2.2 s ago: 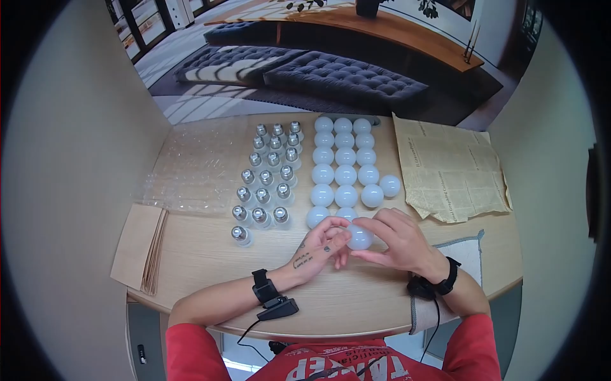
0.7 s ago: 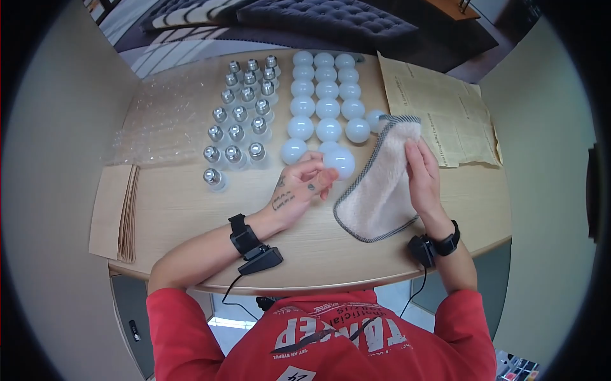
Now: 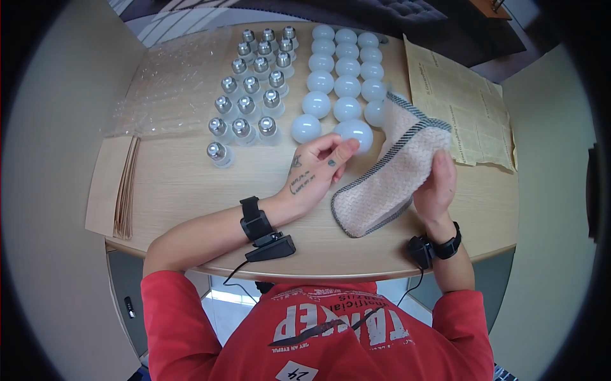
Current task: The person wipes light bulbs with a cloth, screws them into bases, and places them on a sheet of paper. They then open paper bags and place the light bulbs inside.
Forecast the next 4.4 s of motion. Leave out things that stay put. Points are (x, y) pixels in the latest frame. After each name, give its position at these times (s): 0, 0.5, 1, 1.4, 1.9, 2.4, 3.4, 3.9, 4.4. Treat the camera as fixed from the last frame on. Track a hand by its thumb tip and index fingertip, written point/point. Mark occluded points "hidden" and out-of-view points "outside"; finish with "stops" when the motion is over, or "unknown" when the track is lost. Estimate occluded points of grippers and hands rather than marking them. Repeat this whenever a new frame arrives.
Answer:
white light bulb globe: (355, 136) (367, 148) (368, 150) (374, 159) (384, 176) hidden hidden hidden (388, 167)
beige cloth with checkered trim: (393, 171) (381, 166) (373, 166) (375, 174) (383, 177) (388, 191) stops
left hand: (353, 146)/(353, 160) (366, 161)/(364, 170) (367, 167)/(363, 177) (370, 172)/(366, 190) (376, 189)/(375, 203) (379, 198)/(384, 195) (377, 202)/(382, 193) (371, 201)/(382, 180) (373, 202)/(380, 194)
right hand: (439, 153)/(421, 145) (412, 149)/(395, 138) (398, 149)/(387, 139) (374, 180)/(373, 154) (385, 178)/(378, 164) (380, 179)/(379, 175) (376, 182)/(374, 174) (369, 185)/(374, 168) (368, 189)/(371, 162)

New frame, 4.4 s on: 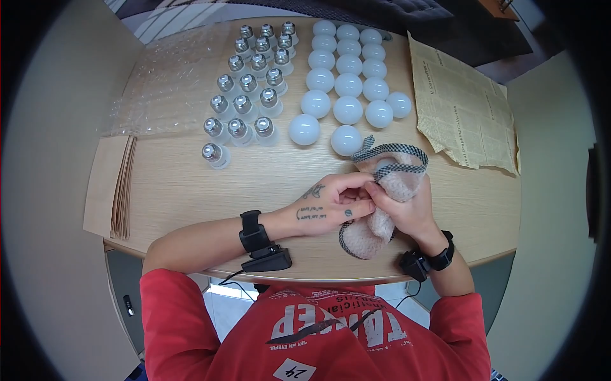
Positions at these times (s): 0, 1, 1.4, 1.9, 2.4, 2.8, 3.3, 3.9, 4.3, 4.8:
white light bulb globe: (389, 172) (371, 171) (369, 161) (369, 159) (375, 166) (380, 162) (380, 161) (380, 161) (381, 161) (392, 164)
beige cloth with checkered trim: (387, 195) (378, 201) (385, 195) (373, 207) stops
bulb base with metal screw cap: (265, 130) (265, 130) (265, 130) (265, 130) (265, 130) (265, 130) (265, 130) (273, 131) (330, 141) (366, 161)
left hand: (371, 208)/(380, 200) (353, 163)/(366, 184) (357, 167)/(363, 177) (359, 167)/(362, 177) (368, 176)/(368, 176) (347, 144)/(330, 132) (270, 140)/(266, 110) (269, 137)/(264, 115) (323, 151)/(304, 126) (361, 170)/(345, 152)
right hand: (367, 195)/(371, 166) (372, 193)/(370, 168) (412, 177)/(403, 151) (401, 159)/(411, 126) (366, 188)/(374, 144) (369, 180)/(381, 139) (369, 180)/(380, 140) (369, 180)/(381, 139) (370, 180)/(381, 139) (372, 187)/(390, 140)

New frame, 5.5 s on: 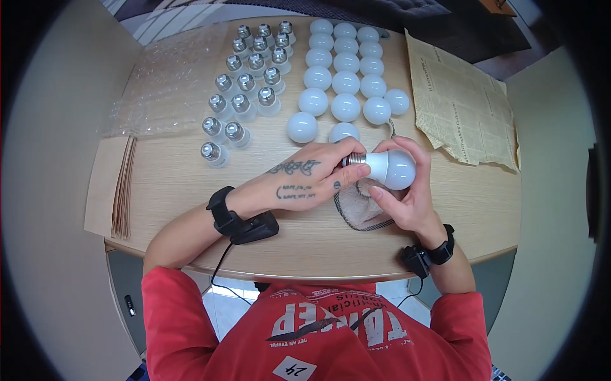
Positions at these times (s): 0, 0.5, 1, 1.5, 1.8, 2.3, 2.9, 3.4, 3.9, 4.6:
white light bulb globe: (400, 170) (391, 172) (387, 169) (392, 155) (401, 145) (519, 72) (493, 75) (486, 71) (483, 69) (474, 80)
bulb base with metal screw cap: (370, 165) (368, 170) (365, 166) (369, 163) (377, 160) (507, 88) (494, 85) (488, 83) (486, 80) (478, 90)
left hand: (365, 170)/(360, 159) (359, 171)/(359, 176) (358, 165)/(358, 171) (363, 167)/(367, 173) (363, 173)/(372, 163) (365, 180)/(375, 173) (364, 184)/(374, 178) (365, 185)/(373, 176) (365, 185)/(372, 179) (353, 167)/(326, 185)
right hand: (369, 190)/(390, 142) (361, 188)/(376, 153) (358, 181)/(375, 148) (368, 176)/(401, 127) (380, 169)/(411, 123) (512, 82)/(513, 76) (491, 80)/(498, 87) (485, 80)/(491, 83) (488, 66)/(495, 68) (361, 155)/(356, 126)

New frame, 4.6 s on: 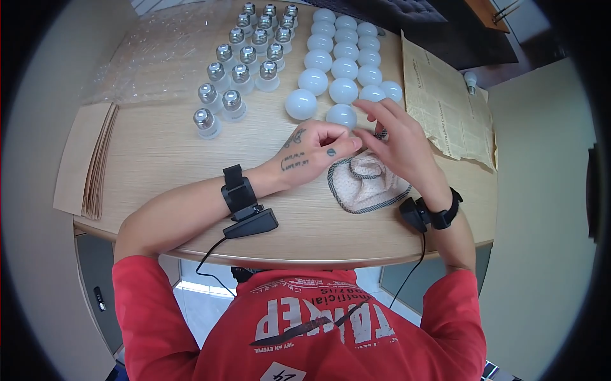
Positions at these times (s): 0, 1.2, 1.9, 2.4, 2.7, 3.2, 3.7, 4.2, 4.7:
beige cloth with checkered trim: (368, 179) (368, 179) (368, 179) (368, 179) (368, 179) (375, 173) (352, 129) (350, 150) (358, 154)
white light bulb globe: (341, 117) (363, 128) (364, 127) (358, 125) (345, 110) (348, 111) hidden hidden hidden
left hand: (357, 142)/(329, 159) (310, 100)/(294, 78) (319, 124)/(313, 96) (360, 135)/(351, 137) (351, 117)/(342, 126) (354, 120)/(343, 126) (354, 147)/(349, 132) (343, 170)/(354, 142) (353, 162)/(358, 153)
right hand: (361, 135)/(359, 106) (360, 140)/(368, 112) (361, 140)/(369, 112) (361, 145)/(374, 110) (380, 148)/(408, 155) (396, 126)/(395, 132) (397, 149)/(388, 142) (357, 174)/(365, 123) (368, 164)/(367, 132)

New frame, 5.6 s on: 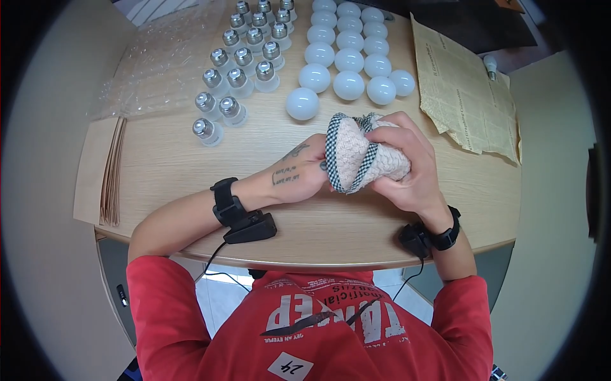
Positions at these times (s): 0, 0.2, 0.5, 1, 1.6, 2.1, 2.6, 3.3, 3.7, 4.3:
beige cloth with checkered trim: (363, 152) (368, 153) (362, 149) (374, 152) (371, 148) (399, 132) (385, 143) (391, 154) stops
white light bulb globe: hidden hidden hidden (379, 157) (364, 136) (348, 115) (352, 118) (370, 136) (369, 136) hidden
left hand: (351, 163)/(360, 157) (352, 163)/(362, 159) (355, 158)/(359, 165) (353, 150)/(357, 153) (366, 159)/(374, 141) (341, 115)/(340, 131) (348, 120)/(344, 133) (343, 108)/(333, 103) (266, 79)/(271, 57) (243, 112)/(238, 88)
right hand: (368, 168)/(368, 133) (362, 171)/(374, 128) (361, 167)/(370, 119) (370, 153)/(367, 121) (365, 159)/(366, 114) (408, 130)/(403, 110) (389, 144)/(384, 123) (364, 157)/(369, 113) (364, 158)/(368, 115) unknown

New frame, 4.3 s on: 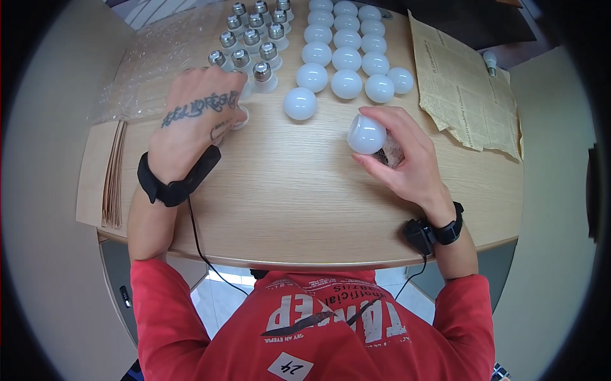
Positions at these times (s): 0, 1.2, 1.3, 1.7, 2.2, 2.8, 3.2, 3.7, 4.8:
white light bulb globe: hidden (381, 140) (383, 144) (379, 159) (376, 159) (379, 164) (378, 147) (374, 155) (512, 73)
bulb base with metal screw cap: (237, 115) (348, 133) (350, 138) (348, 151) (348, 153) (348, 156) (344, 146) (342, 152) (486, 81)
left hand: (241, 113)/(235, 89) (358, 128)/(356, 126) (360, 132)/(354, 135) (357, 139)/(346, 147) (353, 137)/(342, 148) (352, 140)/(344, 150) (348, 139)/(339, 140) (348, 147)/(340, 147) (357, 154)/(355, 132)

